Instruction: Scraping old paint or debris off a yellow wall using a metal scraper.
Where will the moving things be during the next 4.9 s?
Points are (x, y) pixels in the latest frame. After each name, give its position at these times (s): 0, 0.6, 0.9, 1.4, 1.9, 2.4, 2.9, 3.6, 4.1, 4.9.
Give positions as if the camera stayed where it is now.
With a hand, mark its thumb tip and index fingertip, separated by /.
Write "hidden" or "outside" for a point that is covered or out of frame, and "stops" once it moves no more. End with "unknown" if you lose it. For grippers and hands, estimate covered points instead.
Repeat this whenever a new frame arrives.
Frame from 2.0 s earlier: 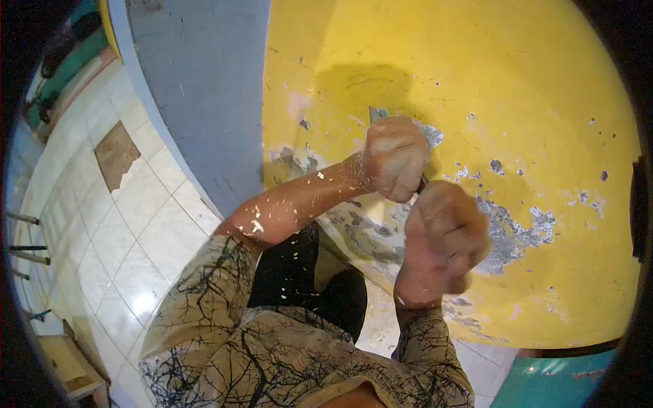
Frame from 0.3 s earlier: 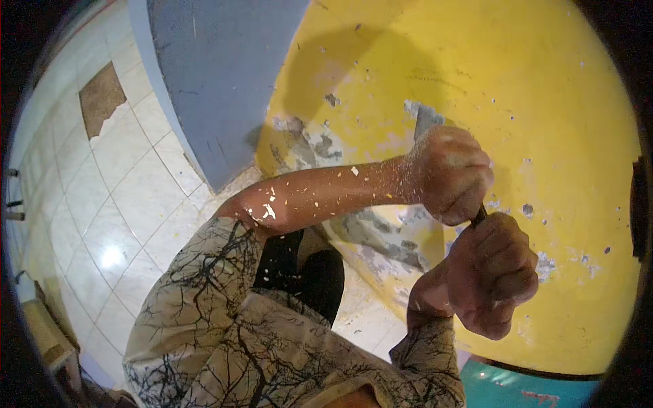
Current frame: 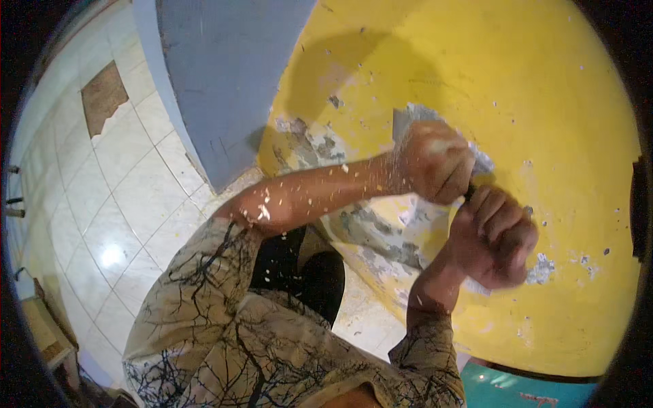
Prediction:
metal scraper with dark handle: (447, 168) (407, 249) (353, 263) (414, 258) (395, 240) (409, 223) (389, 232) (417, 238) (398, 247) (403, 248)
left hand: (463, 175)/(459, 168) (413, 244)/(402, 238) (368, 277)/(357, 269) (431, 286)/(435, 282) (412, 215)/(406, 227) (426, 193)/(408, 205) (412, 205)/(391, 217) (435, 215)/(417, 226) (414, 223)/(397, 235) (417, 226)/(400, 240)
right hand: (510, 244)/(497, 247) (430, 292)/(429, 286) (355, 293)/(353, 289) (385, 279)/(373, 265) (378, 266)/(365, 265) (386, 243)/(375, 241) (366, 248)/(354, 251) (393, 257)/(382, 252) (377, 261)/(365, 262) (382, 264)/(371, 270)

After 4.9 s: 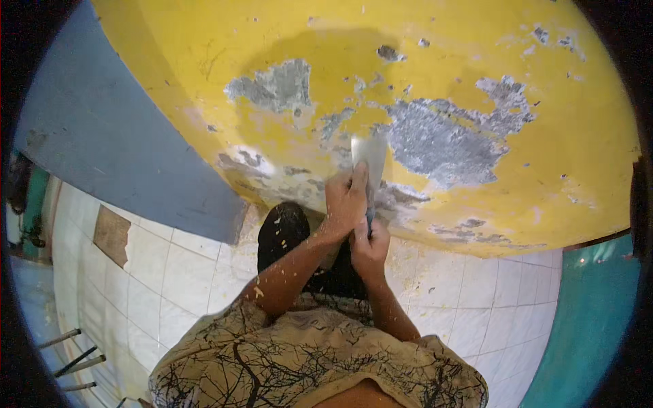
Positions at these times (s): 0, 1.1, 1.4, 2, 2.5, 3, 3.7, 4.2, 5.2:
metal scraper with dark handle: (369, 191) (370, 190) (374, 172) (368, 186) (374, 168) (386, 181) (397, 178) (402, 178) (398, 192)
left hand: (361, 162)/(360, 185) (364, 152)/(360, 182) (362, 144)/(360, 175) (360, 146)/(359, 173) (368, 132)/(361, 164) (380, 142)/(377, 175) (393, 136)/(383, 173) (406, 128)/(387, 159) (409, 146)/(394, 169)
right hand: (359, 218)/(357, 230) (359, 211)/(355, 231) (362, 200)/(359, 214) (357, 208)/(352, 228) (361, 195)/(354, 218) (372, 205)/(363, 226) (394, 211)/(379, 220) (400, 198)/(383, 216) (391, 210)/(375, 227)

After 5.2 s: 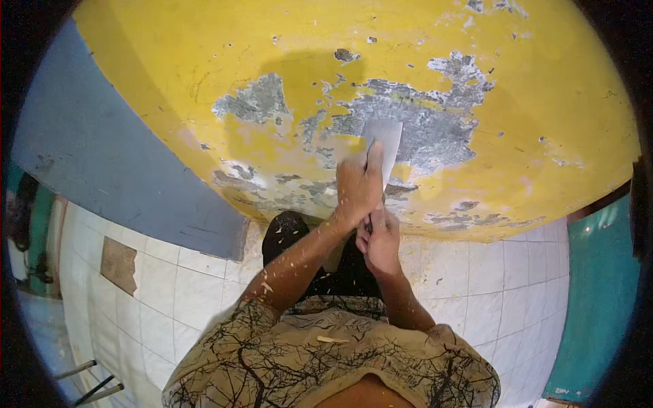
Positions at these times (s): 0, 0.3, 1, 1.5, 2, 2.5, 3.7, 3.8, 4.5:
metal scraper with dark handle: (382, 182) (391, 157) (416, 162) (417, 165) (424, 154) (426, 157) (416, 163) (415, 161) (412, 144)
left hand: (384, 137)/(375, 161) (392, 110)/(383, 137) (411, 115)/(408, 152) (418, 118)/(408, 151) (419, 112)/(409, 141) (427, 126)/(434, 164) (416, 111)/(428, 152) (417, 112)/(427, 153) (417, 104)/(420, 138)
right hand: (377, 199)/(366, 218) (391, 181)/(378, 204) (416, 185)/(400, 214) (419, 182)/(407, 214) (418, 173)/(410, 201) (419, 178)/(408, 202) (413, 175)/(408, 203) (413, 174)/(408, 202) (406, 166)/(401, 194)

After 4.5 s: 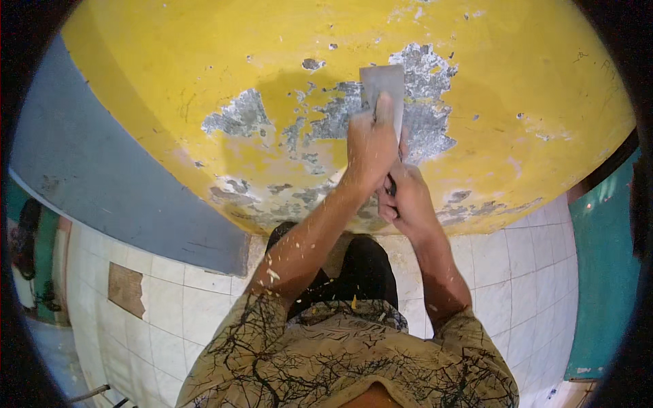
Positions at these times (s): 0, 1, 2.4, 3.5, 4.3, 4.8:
metal scraper with dark handle: (391, 140) (380, 145) (353, 195) (422, 329) (395, 259) (321, 224)
left hand: (389, 101)/(398, 134) (374, 105)/(388, 136) (350, 156)/(362, 170) (296, 116)/(269, 81) (290, 159)/(269, 142) (302, 206)/(312, 207)
right hand: (388, 162)/(386, 189) (378, 164)/(380, 191) (355, 210)/(353, 233) (414, 331)/(412, 342) (400, 269)/(400, 275) (333, 242)/(335, 241)

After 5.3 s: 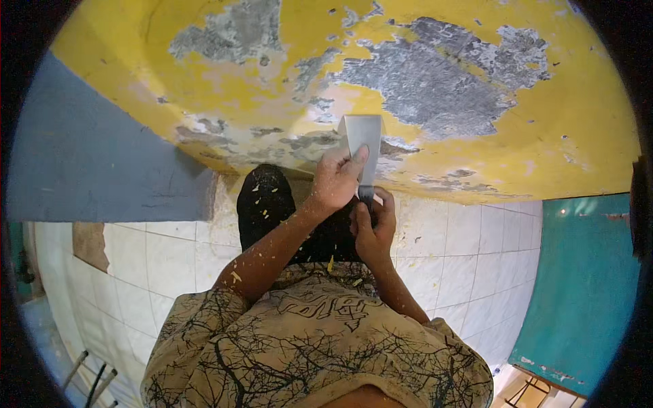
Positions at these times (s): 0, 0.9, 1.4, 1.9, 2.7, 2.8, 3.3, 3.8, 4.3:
metal scraper with dark handle: (365, 178) (372, 169) (359, 167) (370, 174) (379, 163) (381, 165) (380, 153) (423, 166) (460, 165)
left hand: (366, 148)/(365, 164) (371, 156)/(372, 158) (361, 150)/(350, 170) (368, 155)/(362, 171) (378, 136)/(371, 156) (377, 141)/(371, 159) (378, 128)/(370, 147) (397, 149)/(412, 174) (241, 11)/outside
right hand: (365, 202)/(366, 191) (373, 186)/(372, 189) (357, 191)/(356, 194) (368, 191)/(366, 191) (377, 178)/(375, 181) (377, 179)/(378, 188) (375, 169)/(372, 176) (510, 222)/(475, 216) (519, 298)/(495, 246)

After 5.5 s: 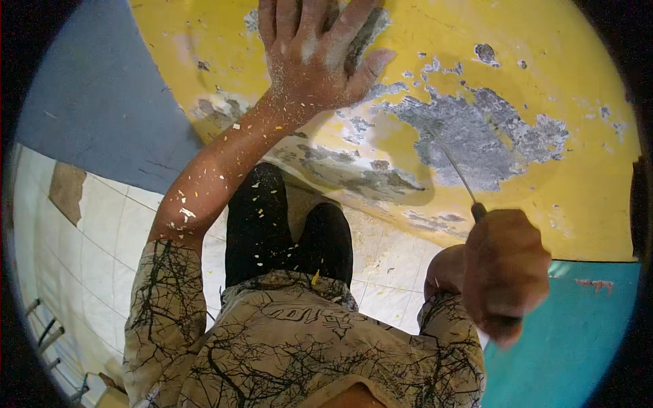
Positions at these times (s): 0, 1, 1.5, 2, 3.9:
metal scraper with dark handle: (469, 194) (431, 154) (461, 167) (469, 199) (435, 168)
right hand: (515, 244)/(479, 224) (488, 189)/(467, 191) (459, 196)/(478, 230) (459, 216)/(474, 244) (442, 186)/(451, 188)

